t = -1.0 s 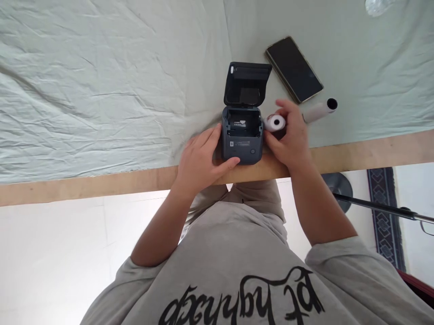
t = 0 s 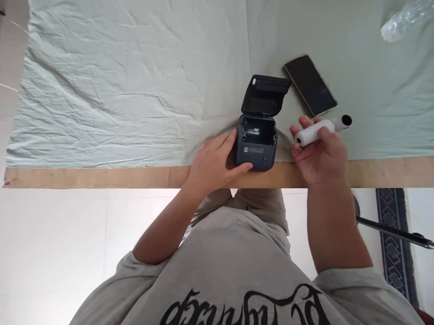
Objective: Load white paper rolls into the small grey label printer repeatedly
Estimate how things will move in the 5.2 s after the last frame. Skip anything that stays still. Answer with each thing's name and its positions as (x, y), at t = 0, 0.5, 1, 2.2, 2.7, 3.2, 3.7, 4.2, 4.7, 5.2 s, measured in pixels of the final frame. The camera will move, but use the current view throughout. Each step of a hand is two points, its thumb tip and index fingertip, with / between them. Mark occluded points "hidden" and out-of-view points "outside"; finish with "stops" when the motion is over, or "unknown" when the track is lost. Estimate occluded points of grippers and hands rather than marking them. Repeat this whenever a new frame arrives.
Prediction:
small grey label printer: (257, 143) (255, 144) (256, 145) (261, 141) (260, 153) (270, 138) (256, 143) stops
white paper roll with small core: (314, 134) (276, 125) (261, 124) (257, 152) (266, 154) (266, 154) (257, 153) (258, 150) (258, 151) (258, 137)
left hand: (249, 162)/(236, 131) (250, 163)/(238, 131) (250, 163)/(238, 131) (288, 86)/(281, 95) (288, 111)/(280, 118) (271, 103)/(273, 115) (254, 175)/(238, 128) (251, 173)/(238, 132) (251, 164)/(237, 130) (250, 164)/(238, 132)
right hand: (315, 128)/(314, 121) (271, 135)/(283, 109) (261, 130)/(257, 125) (267, 168)/(254, 164) (308, 153)/(311, 146) (305, 149)/(296, 163) (274, 141)/(273, 118) (272, 141)/(277, 118) (272, 140)/(276, 117) (266, 128)/(269, 126)

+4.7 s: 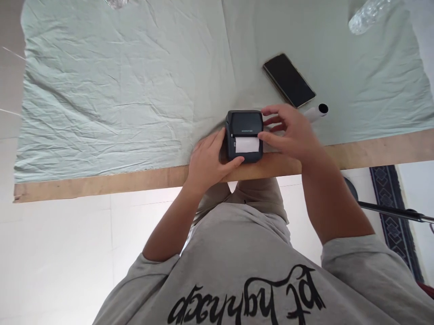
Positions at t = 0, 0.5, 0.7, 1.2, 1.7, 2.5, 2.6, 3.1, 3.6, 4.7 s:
white paper roll with small core: (247, 144) (245, 132) (245, 134) (317, 93) (282, 117) (280, 121) stops
white paper roll with wide black core: (317, 112) (317, 112) (317, 112) (317, 112) (317, 112) (313, 116) (312, 117) (313, 113) (314, 107) (245, 134)
left hand: (241, 157)/(226, 128) (241, 157)/(227, 129) (241, 157)/(226, 129) (241, 157)/(225, 129) (242, 156)/(226, 128) (240, 157)/(224, 128) (239, 157)/(224, 128) (241, 157)/(226, 128) (241, 157)/(226, 129) (236, 125)/(226, 111)
right hand: (258, 133)/(259, 112) (251, 123)/(253, 120) (246, 134)/(243, 126) (295, 101)/(295, 87) (268, 126)/(276, 115) (299, 122)/(315, 101) (303, 122)/(312, 104) (302, 115)/(321, 97) (310, 114)/(323, 92) (248, 161)/(241, 150)

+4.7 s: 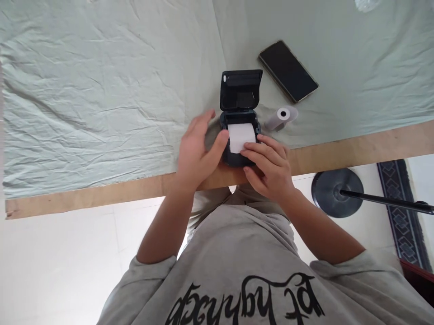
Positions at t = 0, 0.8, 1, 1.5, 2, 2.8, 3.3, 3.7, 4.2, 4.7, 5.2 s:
small grey label printer: (239, 138) (242, 139) (241, 138) (240, 141) (242, 138) (240, 145) (234, 143) stops
white paper roll with wide black core: (241, 136) (242, 147) (242, 148) (243, 148) (244, 147) (244, 156) (238, 154) (237, 153) (235, 153) (235, 152) (233, 139)
left hand: (229, 129)/(218, 112) (266, 78)/(252, 97) (258, 100)/(248, 110) (280, 105)/(258, 120) (231, 138)/(228, 122) (239, 176)/(224, 136) (236, 177)/(217, 135) (237, 175)/(217, 131) (234, 174)/(216, 135) (229, 165)/(213, 135) (231, 165)/(214, 135)
right hand: (246, 166)/(238, 154) (248, 166)/(241, 160) (250, 165)/(241, 160) (252, 166)/(241, 162) (263, 156)/(261, 135) (262, 158)/(249, 136) (251, 158)/(247, 135) (254, 159)/(248, 128) (254, 160)/(247, 129) (246, 141)/(245, 113) (238, 131)/(230, 126)

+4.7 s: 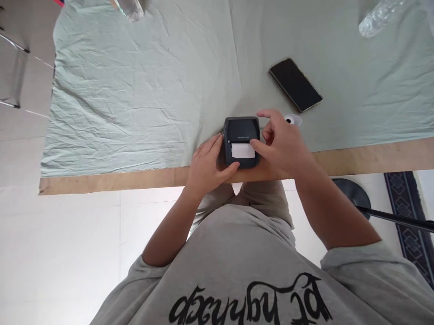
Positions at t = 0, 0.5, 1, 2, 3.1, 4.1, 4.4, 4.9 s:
white paper roll with small core: (291, 121) (291, 121) (291, 121) (291, 121) (244, 126) (241, 136) (243, 144) (242, 144)
white paper roll with wide black core: (243, 151) (241, 139) (365, 77) (321, 118) stops
left hand: (236, 162)/(224, 134) (238, 161)/(225, 135) (218, 158)/(227, 134) (226, 154)/(225, 133) (227, 154)/(226, 135) (224, 151)/(226, 135) (221, 124)/(222, 111) (259, 50)/(255, 78)
right hand: (253, 141)/(254, 116) (247, 132)/(240, 127) (345, 79)/(332, 58) (285, 128)/(292, 102) (249, 133)/(239, 124) (250, 142)/(246, 145) (250, 159)/(246, 160) (251, 164)/(242, 163)

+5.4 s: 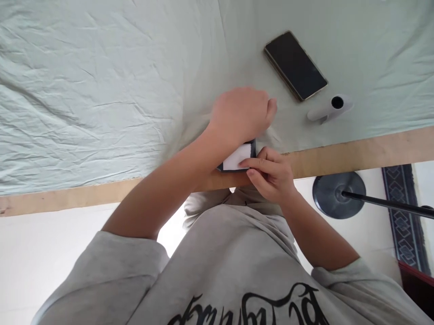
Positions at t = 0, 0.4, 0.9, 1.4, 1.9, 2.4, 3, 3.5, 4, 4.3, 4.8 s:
white paper roll with small core: (237, 157) (237, 159) (237, 155) (237, 155) (238, 155) (236, 155) (236, 141) (262, 113) (293, 107) (286, 112) (289, 113)
left hand: (278, 102)/(259, 117) (277, 114)/(259, 126) (197, 129)/(213, 138) (240, 176)/(214, 131) (234, 172)/(217, 134) (231, 165)/(212, 135) (231, 166)/(213, 136) (203, 167)/(215, 135) (207, 163)/(215, 134) (208, 161)/(216, 134) (210, 159)/(216, 133)
right hand: (246, 169)/(236, 167) (246, 169)/(237, 168) (267, 159)/(270, 168) (262, 136)/(259, 126) (256, 141)/(246, 108) (249, 144)/(249, 121) (241, 132)/(239, 131) (269, 122)/(269, 98) (269, 114)/(281, 106) (266, 123)/(278, 99) (313, 113)/(336, 84)

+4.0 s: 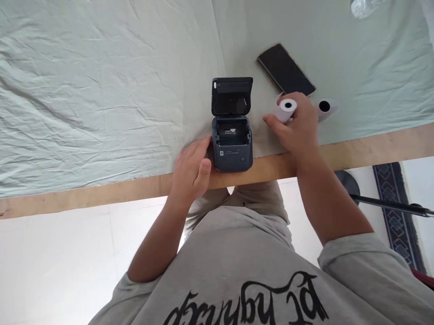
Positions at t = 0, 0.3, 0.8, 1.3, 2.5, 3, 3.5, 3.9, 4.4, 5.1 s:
white paper roll with wide black core: (323, 108) (323, 108) (318, 109) (328, 110) (235, 128) (233, 135) (233, 144) (234, 153) stops
left hand: (207, 161)/(214, 136) (208, 160)/(215, 136) (210, 158)/(215, 135) (210, 157)/(215, 136) (221, 139)/(212, 114) (219, 142)/(210, 117) (207, 86)/(209, 76) (223, 79)/(230, 95) (253, 109)/(241, 123) (218, 104)/(219, 122)
right hand: (264, 118)/(274, 110) (262, 126)/(271, 104) (304, 116)/(323, 90) (315, 118)/(331, 103) (237, 133)/(238, 129) (241, 139)/(236, 144) (242, 164)/(235, 159) (244, 163)/(236, 160) (256, 155)/(254, 144) (251, 152)/(250, 150)

